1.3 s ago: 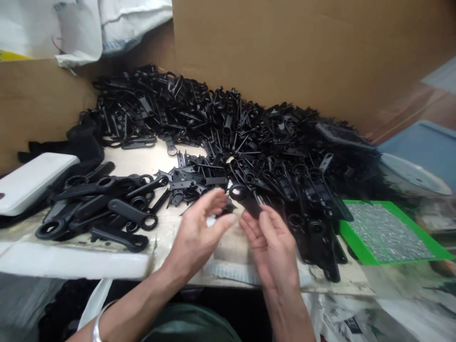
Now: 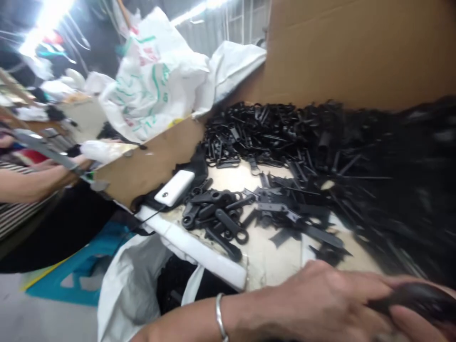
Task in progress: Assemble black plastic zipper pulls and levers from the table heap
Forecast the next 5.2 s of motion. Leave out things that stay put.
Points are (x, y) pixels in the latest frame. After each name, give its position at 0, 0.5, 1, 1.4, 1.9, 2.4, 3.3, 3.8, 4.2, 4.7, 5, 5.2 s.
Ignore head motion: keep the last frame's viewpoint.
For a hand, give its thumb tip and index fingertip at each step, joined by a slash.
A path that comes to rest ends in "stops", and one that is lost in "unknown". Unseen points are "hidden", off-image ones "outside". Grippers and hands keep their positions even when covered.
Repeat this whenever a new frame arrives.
black plastic lever with ring end: (406, 302) (381, 298) (361, 295) (355, 287) (367, 313) (373, 320) (371, 322) (372, 328) (363, 301) (359, 296) (265, 216) hidden
flat black notched cover plate: hidden hidden hidden (322, 235) (322, 235) (322, 235) (322, 235) (322, 235) (322, 235) (322, 235) (320, 236) (312, 229)

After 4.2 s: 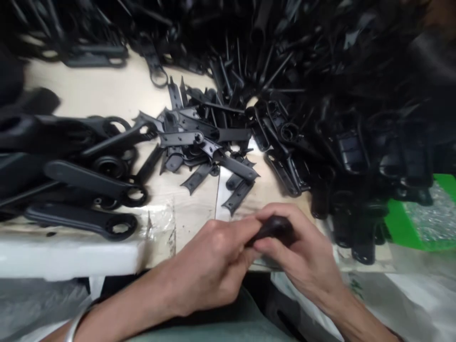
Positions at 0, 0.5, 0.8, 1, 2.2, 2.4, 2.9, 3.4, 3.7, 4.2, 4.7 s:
black plastic lever with ring end: (266, 231) (264, 229) (112, 170) hidden hidden hidden hidden hidden hidden hidden hidden
black plastic lever with ring end: hidden hidden hidden hidden (318, 178) (260, 210) (243, 216) (255, 216) (257, 217) (259, 209) (280, 223)
flat black notched cover plate: (239, 167) (239, 167) (236, 169) (230, 162) (299, 215) (292, 210) (298, 242) (273, 218) (266, 203) (261, 196) hidden
left hand: (253, 252)/(268, 259) (265, 253)/(274, 257) (124, 226)/(104, 132) (28, 170)/(37, 115) (354, 151)/(317, 162) (316, 186)/(280, 165) (273, 205)/(252, 172) (273, 199)/(260, 161) (273, 205)/(267, 166) (277, 231)/(281, 167) (276, 229)/(290, 176)
right hand: (254, 240)/(258, 218) (262, 232)/(255, 216) (254, 187)/(249, 169) (239, 175)/(238, 169) (327, 243)/(319, 220) (317, 233)/(303, 208) (379, 297)/(318, 235) (290, 234)/(283, 213) (277, 212)/(275, 198) (275, 209)/(266, 198) (303, 201)/(292, 180)

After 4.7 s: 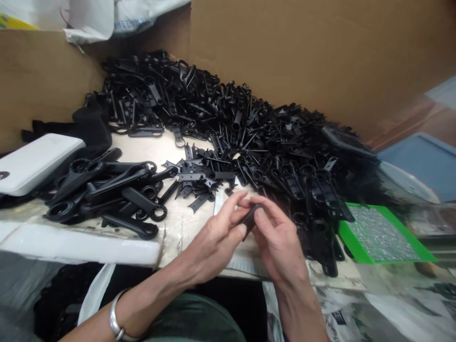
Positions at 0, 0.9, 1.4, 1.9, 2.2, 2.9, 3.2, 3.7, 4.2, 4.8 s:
black plastic lever with ring end: (249, 219) (246, 221) (246, 217) (238, 200) (242, 204) (253, 229) (249, 220) (154, 166) hidden hidden
flat black notched cover plate: (234, 222) (234, 222) (234, 222) (234, 222) (234, 222) (234, 222) (234, 222) (234, 222) (233, 231) (251, 232)
left hand: (246, 222)/(251, 194) (243, 227)/(254, 213) (250, 223)/(258, 210) (245, 206)/(249, 190) (240, 206)/(242, 184) (247, 236)/(256, 241) (250, 228)/(261, 221) (148, 181)/(153, 154) (213, 191)/(221, 176) (324, 247)/(313, 252)
right hand: (257, 205)/(254, 197) (254, 212)/(256, 205) (257, 210)/(255, 204) (255, 205)/(259, 186) (244, 217)/(244, 209) (244, 227)/(245, 224) (241, 219)/(243, 210) (248, 205)/(243, 200) (241, 232)/(240, 232) (241, 248)/(242, 234)

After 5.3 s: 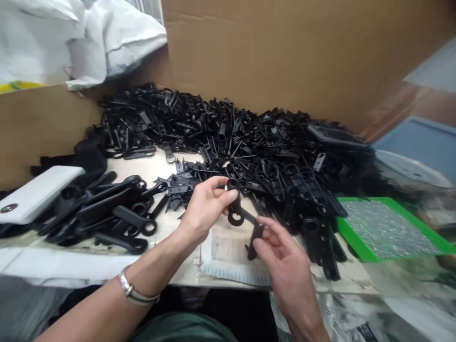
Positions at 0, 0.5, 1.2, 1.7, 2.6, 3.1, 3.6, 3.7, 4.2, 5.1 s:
black plastic lever with ring end: (234, 202) (221, 216) (223, 212) (221, 214) (224, 234) (233, 230) (235, 232) (233, 224) (226, 216) (248, 234)
flat black notched cover plate: (255, 239) (236, 216) (224, 226) (219, 229) (210, 233) hidden hidden hidden hidden hidden
left hand: (240, 190)/(235, 185) (218, 201)/(218, 190) (211, 208)/(213, 195) (219, 221)/(218, 197) (225, 244)/(221, 216) (233, 242)/(239, 238) (231, 236)/(238, 237) (228, 234)/(233, 239) (220, 217)/(232, 209) (230, 242)/(241, 229)
right hand: (252, 234)/(256, 219) (237, 208)/(244, 186) (238, 218)/(247, 215) unknown

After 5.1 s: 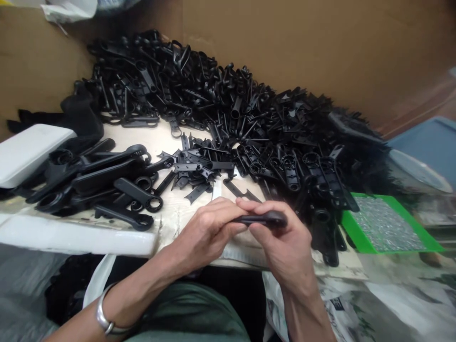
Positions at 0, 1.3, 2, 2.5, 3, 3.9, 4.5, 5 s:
black plastic lever with ring end: (260, 219) (247, 213) (182, 193) (111, 171) stops
black plastic lever with ring end: hidden hidden hidden hidden (304, 184) (247, 194) (250, 205) (243, 205)
flat black notched cover plate: (234, 188) (234, 188) (233, 188) (253, 217) (299, 253) (254, 192) (251, 202) hidden
right hand: (248, 221)/(257, 210) (241, 209)/(248, 195) (240, 197)/(237, 189) (271, 226)/(260, 212) (305, 254)/(301, 245) (253, 195)/(252, 188) (260, 192)/(256, 180) (252, 196)/(251, 187)

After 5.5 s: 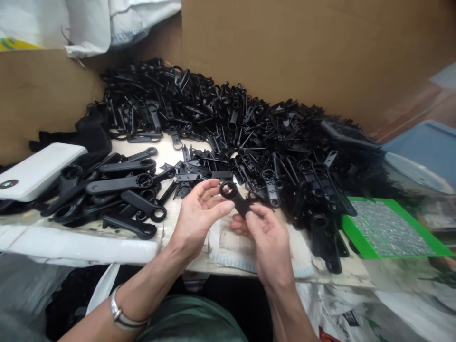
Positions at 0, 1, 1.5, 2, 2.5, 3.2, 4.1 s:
black plastic lever with ring end: (237, 199) (248, 221) (250, 224) (244, 218) (248, 235) stops
left hand: (239, 206)/(226, 185) (233, 239)/(248, 236) (243, 238)/(256, 233) (244, 232)/(252, 233) (253, 246)/(243, 263) (238, 249)/(252, 245) (230, 248)/(242, 249)
right hand: (245, 211)/(245, 207) (237, 228)/(245, 222) (238, 227)/(244, 224) (240, 218)/(243, 215) (248, 206)/(248, 226) (234, 239)/(240, 229) (234, 240)/(237, 229)

